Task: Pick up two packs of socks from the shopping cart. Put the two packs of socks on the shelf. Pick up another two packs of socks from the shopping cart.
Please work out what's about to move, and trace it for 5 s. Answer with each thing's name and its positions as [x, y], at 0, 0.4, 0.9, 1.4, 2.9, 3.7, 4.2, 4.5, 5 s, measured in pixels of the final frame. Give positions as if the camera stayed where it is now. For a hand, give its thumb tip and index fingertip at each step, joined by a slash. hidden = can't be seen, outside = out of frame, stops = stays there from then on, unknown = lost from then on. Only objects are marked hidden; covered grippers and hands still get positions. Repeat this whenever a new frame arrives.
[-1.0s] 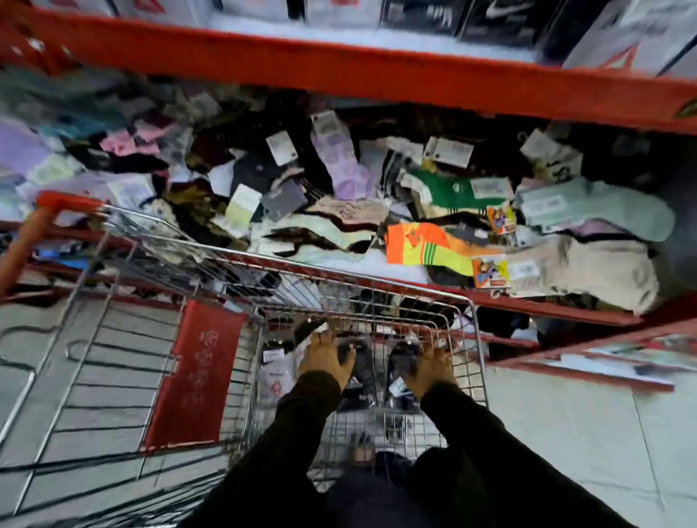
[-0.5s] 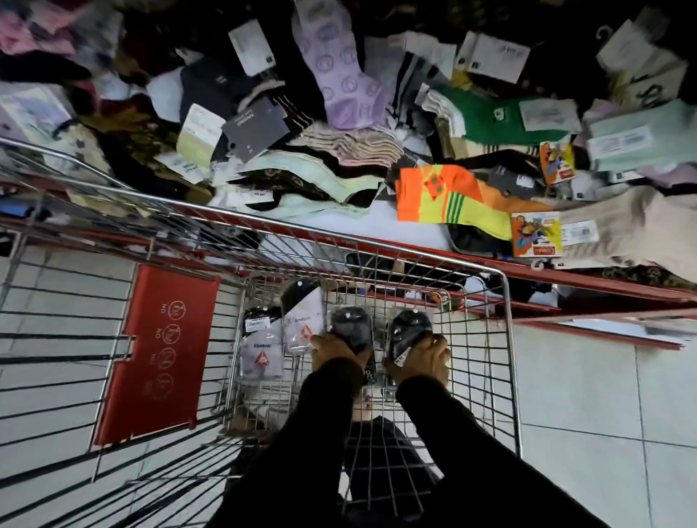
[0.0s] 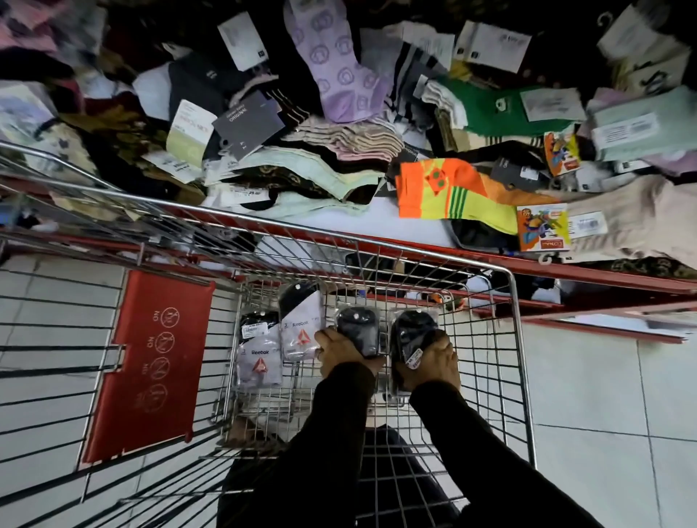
black Adidas sock pack: [358, 334] [342, 322] [293, 242] hidden hidden hidden hidden outside outside
black sock pack with white sticker: [413, 341] [420, 330] [511, 252] hidden hidden hidden hidden outside outside
grey Reebok sock pack with sticker: [259, 352] [259, 352] [259, 352] [259, 352] [259, 352] [261, 339] [238, 306] [164, 230] hidden
grey and black Reebok sock pack: [301, 322] [301, 322] [301, 322] [301, 322] [301, 322] [316, 324] [342, 306] [326, 237] hidden
left hand: [387, 361]/[332, 336] [379, 354]/[308, 321] [376, 302]/[235, 210] unknown
right hand: [394, 364]/[436, 347] [396, 360]/[454, 325] [438, 323]/[590, 228] unknown

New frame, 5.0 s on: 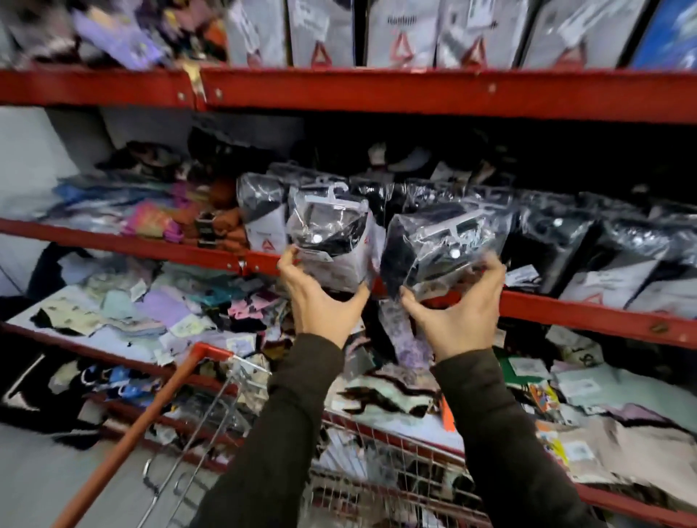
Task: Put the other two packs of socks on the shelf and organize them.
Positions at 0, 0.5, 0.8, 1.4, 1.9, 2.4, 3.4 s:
grey Reebok sock pack with sticker: [331, 240] [362, 221] [363, 220] [367, 227] [369, 219] [369, 221] [366, 229]
grey and black Reebok sock pack: [441, 248] [428, 232] [420, 229] [416, 231] [414, 228] [413, 229] [417, 235]
left hand: [367, 281]/[306, 245] [388, 255]/[335, 222] [385, 254]/[338, 220] [363, 268]/[345, 198] [372, 248]/[382, 186] [373, 252]/[379, 180] [496, 259]/[503, 192]
right hand: [405, 288]/[470, 258] [396, 252]/[455, 232] [394, 249]/[449, 231] [417, 244]/[452, 201] [404, 248]/[409, 190] [408, 249]/[418, 181] [529, 266]/[544, 202]

